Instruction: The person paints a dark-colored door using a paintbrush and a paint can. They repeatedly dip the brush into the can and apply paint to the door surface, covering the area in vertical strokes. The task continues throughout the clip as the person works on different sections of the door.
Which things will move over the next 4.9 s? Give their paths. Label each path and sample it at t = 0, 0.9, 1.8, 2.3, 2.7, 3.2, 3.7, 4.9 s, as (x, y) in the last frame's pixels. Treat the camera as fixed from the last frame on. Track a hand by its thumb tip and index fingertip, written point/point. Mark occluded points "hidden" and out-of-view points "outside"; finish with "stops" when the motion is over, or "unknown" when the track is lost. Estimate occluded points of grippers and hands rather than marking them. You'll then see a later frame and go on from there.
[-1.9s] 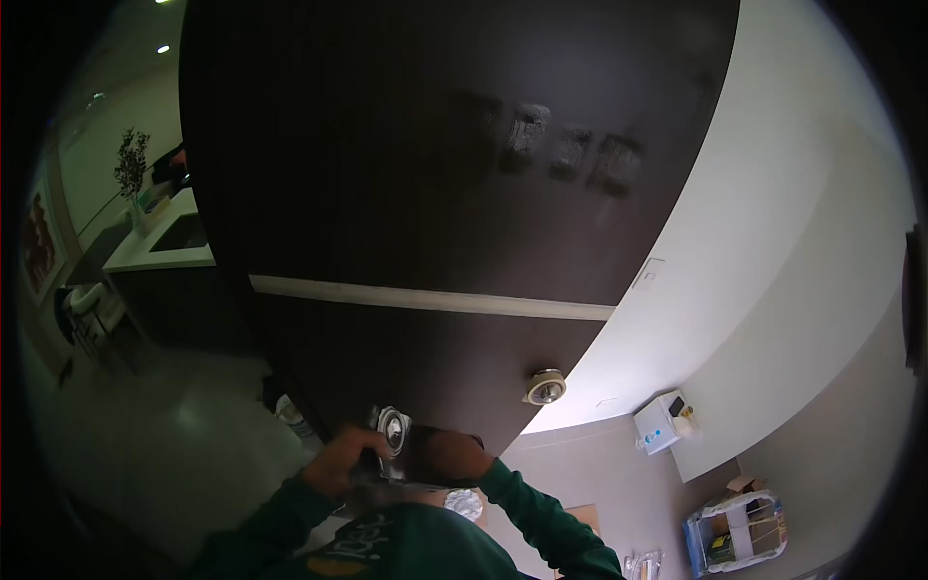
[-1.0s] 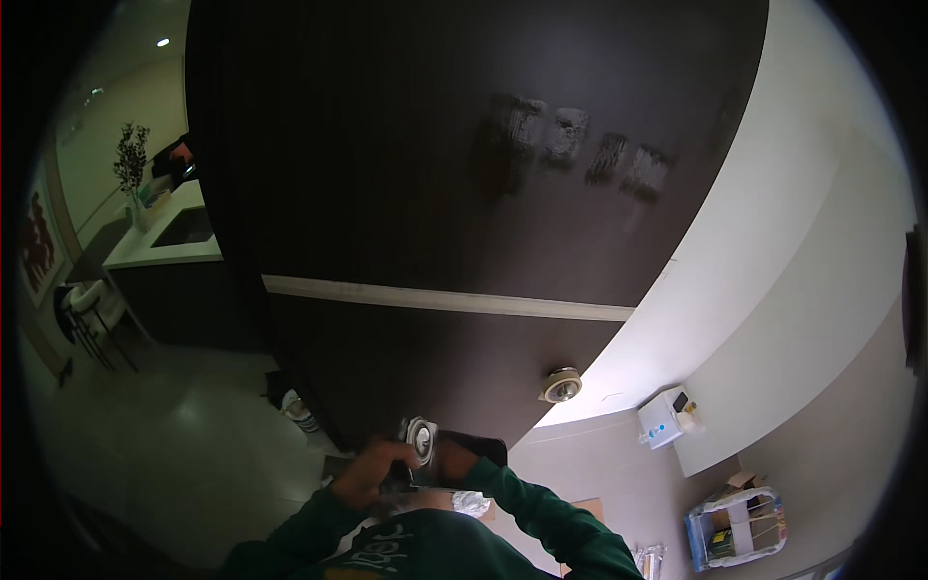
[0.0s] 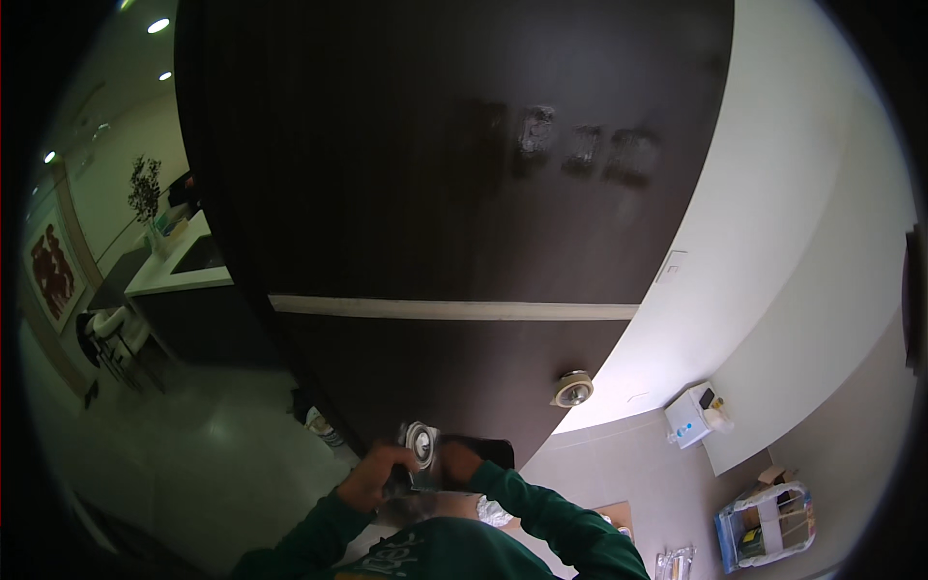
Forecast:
cut-open metal paint can: (439, 463) (441, 470) (462, 484) (460, 484) (473, 486) (456, 485) (448, 465) (482, 464)
left hand: (415, 458)/(422, 452) (415, 464)/(424, 456) (419, 478)/(423, 477) (424, 509)/(412, 479) (434, 486)/(443, 473) (419, 488)/(429, 470) (421, 473)/(425, 454) (465, 511)/(453, 494)
right hand: (436, 470)/(438, 466) (434, 464)/(437, 463) (442, 471)/(442, 470) (488, 483)/(486, 479) (492, 478)/(486, 478) (442, 481)/(445, 480) (433, 480)/(436, 474) (534, 435)/(525, 428)

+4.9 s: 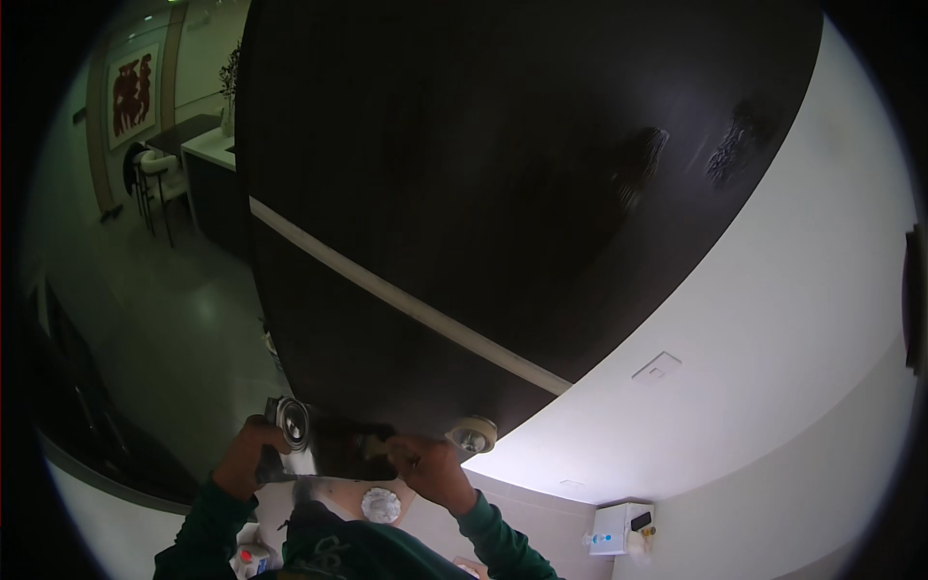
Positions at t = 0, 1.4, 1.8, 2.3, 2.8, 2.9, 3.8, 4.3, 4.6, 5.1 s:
cut-open metal paint can: (328, 447) (255, 392) (260, 390) (268, 382) (263, 374) (261, 372) (255, 372) (261, 374) (268, 376) (251, 360)
wooden paintbrush with orange bristles: (380, 448) (340, 422) (350, 423) (366, 420) (349, 410) (348, 413) (347, 422) (350, 417) (356, 421) (319, 404)
left hand: (288, 474)/(280, 450) (200, 375)/(204, 381) (206, 381)/(209, 378) (223, 387)/(216, 367) (221, 372)/(220, 359) (219, 357)/(226, 351) (211, 353)/(219, 352) (223, 380)/(216, 358) (227, 379)/(222, 354) (209, 357)/(212, 350)
right hand: (396, 456)/(392, 443) (363, 436)/(362, 421) (379, 439)/(375, 423) (395, 439)/(395, 423) (382, 415)/(374, 415) (379, 418)/(368, 417) (358, 432)/(361, 418) (369, 431)/(373, 420) (377, 434)/(381, 423) (336, 428)/(338, 410)

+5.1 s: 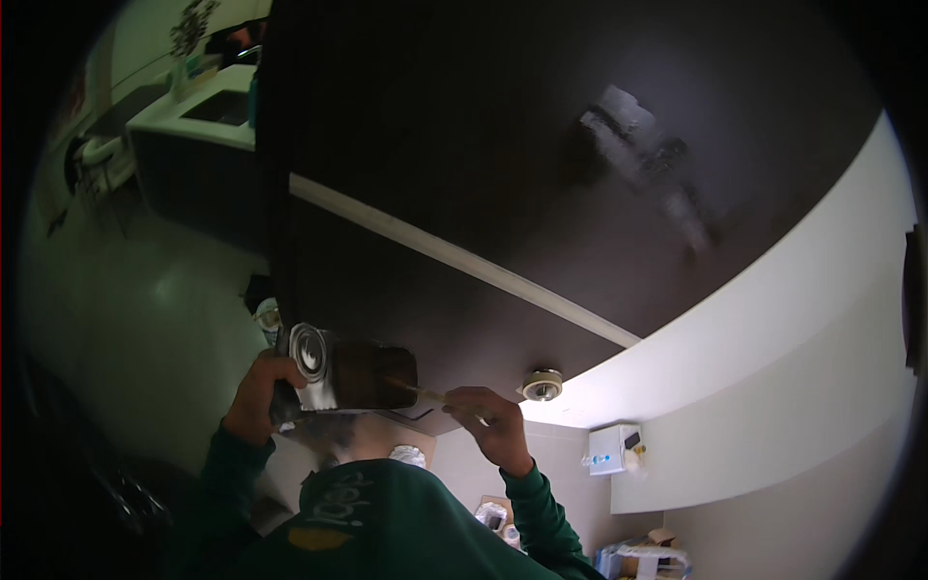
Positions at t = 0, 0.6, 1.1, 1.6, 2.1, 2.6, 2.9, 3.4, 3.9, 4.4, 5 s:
cut-open metal paint can: (351, 376) (320, 371) (310, 367) (302, 363) (305, 373) (347, 395) (381, 415) (409, 437) (375, 417) (331, 399) (288, 384)
wooden paintbrush with orange bristles: (431, 396) (416, 426) (508, 371) (665, 203) (656, 291) (559, 383) (550, 409) (558, 416) (581, 389) (649, 251) (636, 162)
left hand: (294, 390)/(293, 379) (266, 356)/(274, 348) (262, 358)/(262, 353) (254, 373)/(250, 354) (260, 381)/(256, 361) (297, 407)/(297, 383) (333, 441)/(338, 410) (370, 448)/(361, 426) (328, 425)/(329, 403) (287, 403)/(294, 385) (254, 395)/(260, 376)
right hand: (456, 414)/(455, 396) (441, 447)/(434, 432) (532, 417)/(537, 401) (647, 272)/(671, 251) (637, 345)/(664, 334) (571, 420)/(581, 408) (571, 433)/(571, 418) (589, 429)/(581, 417) (610, 423)/(600, 406) (628, 301)/(658, 298) (617, 201)/(650, 196)

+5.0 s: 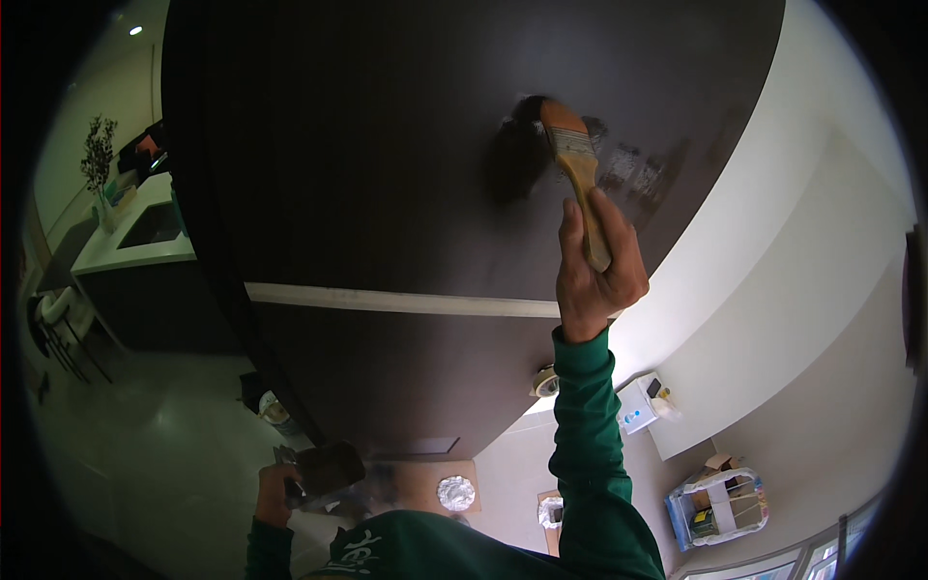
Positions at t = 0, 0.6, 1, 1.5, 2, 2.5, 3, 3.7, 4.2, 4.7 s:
cut-open metal paint can: (322, 473) (335, 476) (331, 473) (327, 474) (368, 474) (432, 472) (455, 469) (417, 471) (395, 478) (377, 475)
wooden paintbrush with orange bristles: (577, 162) (537, 237) (563, 124) (515, 261) (472, 443) (477, 470) (510, 466) (515, 451) (438, 463) (423, 460)
left hand: (295, 494)/(293, 476) (301, 475)/(300, 477) (304, 489)/(302, 478) (298, 486)/(297, 476) (323, 487)/(320, 474) (378, 490)/(372, 476) (411, 490)/(408, 478) (376, 505)/(371, 485) (361, 487)/(362, 483) (352, 473)/(355, 469)
right hand: (571, 206)/(601, 193) (542, 269)/(560, 259) (557, 168)/(584, 158) (522, 297)/(537, 288) (510, 435)/(498, 437) (505, 461)/(493, 463) (535, 456)/(524, 458) (548, 443)/(535, 445) (445, 458)/(434, 461) (382, 467)/(387, 464)

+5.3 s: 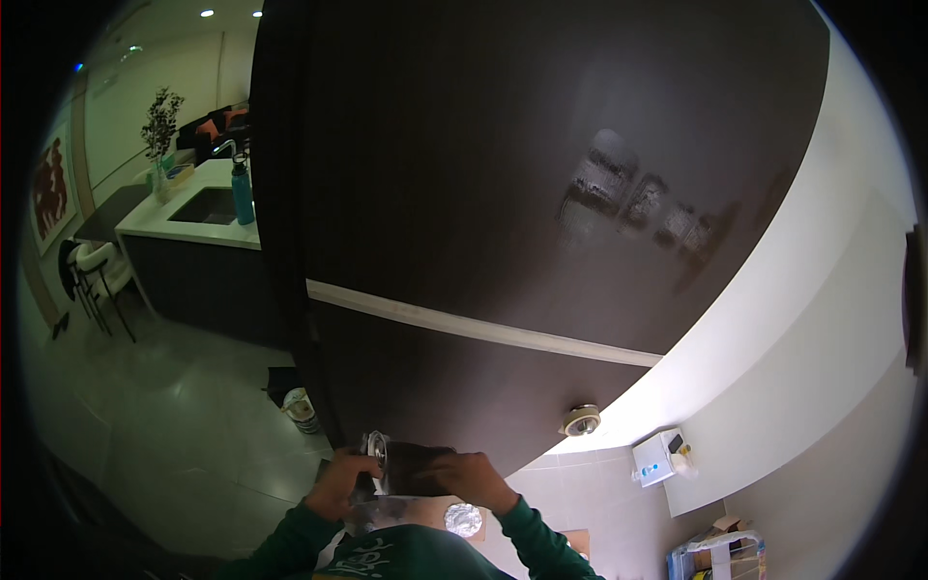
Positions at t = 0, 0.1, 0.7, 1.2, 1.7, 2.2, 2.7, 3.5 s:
cut-open metal paint can: (406, 473) (408, 470) (403, 465) (404, 469) (412, 470) (414, 471) (421, 467) (446, 486)
wooden paintbrush with orange bristles: (432, 471) (440, 472) (468, 482) (483, 484) (465, 477) (468, 484) (481, 486) (549, 479)
left hand: (378, 469)/(384, 462) (375, 471)/(381, 463) (354, 459)/(362, 454) (352, 479)/(357, 466) (365, 494)/(362, 470) (361, 491)/(363, 472) (369, 467)/(367, 454) (397, 493)/(390, 484)
right hand: (443, 477)/(429, 477) (457, 481)/(441, 474) (481, 491)/(471, 478) (505, 498)/(496, 484) (495, 478)/(481, 479) (494, 483)/(481, 483) (493, 492)/(490, 478) (578, 483)/(569, 473)

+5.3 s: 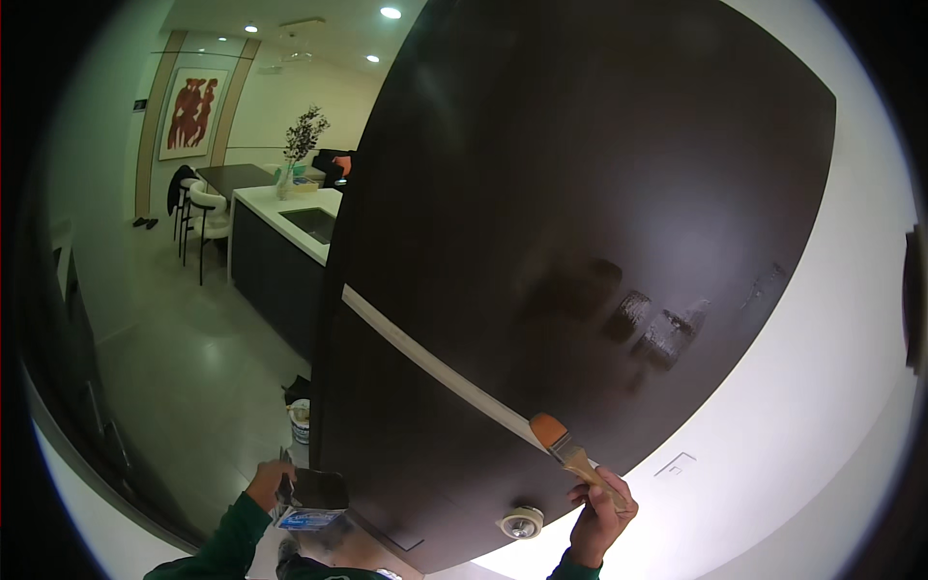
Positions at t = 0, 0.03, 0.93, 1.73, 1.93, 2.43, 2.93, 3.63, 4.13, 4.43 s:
cut-open metal paint can: (312, 497) (311, 495) (275, 434) (276, 407) (274, 409) (261, 404) (264, 411) (271, 390) hidden hidden
wooden paintbrush with orange bristles: (574, 458) (574, 457) (444, 283) outside outside (425, 48) (454, 14) outside outside outside
left hand: (287, 490)/(291, 477) (286, 490)/(289, 476) (258, 419)/(258, 422) (262, 407)/(262, 414) (258, 412)/(258, 418) (245, 389)/(243, 408) (251, 400)/(247, 416) (254, 393)/(254, 398) (243, 393)/(240, 398) (243, 400)/(240, 405)
right hand: (598, 486)/(599, 467) (598, 484)/(598, 465) (454, 315)/(470, 301) outside outside (420, 42)/(437, 47) outside outside outside outside

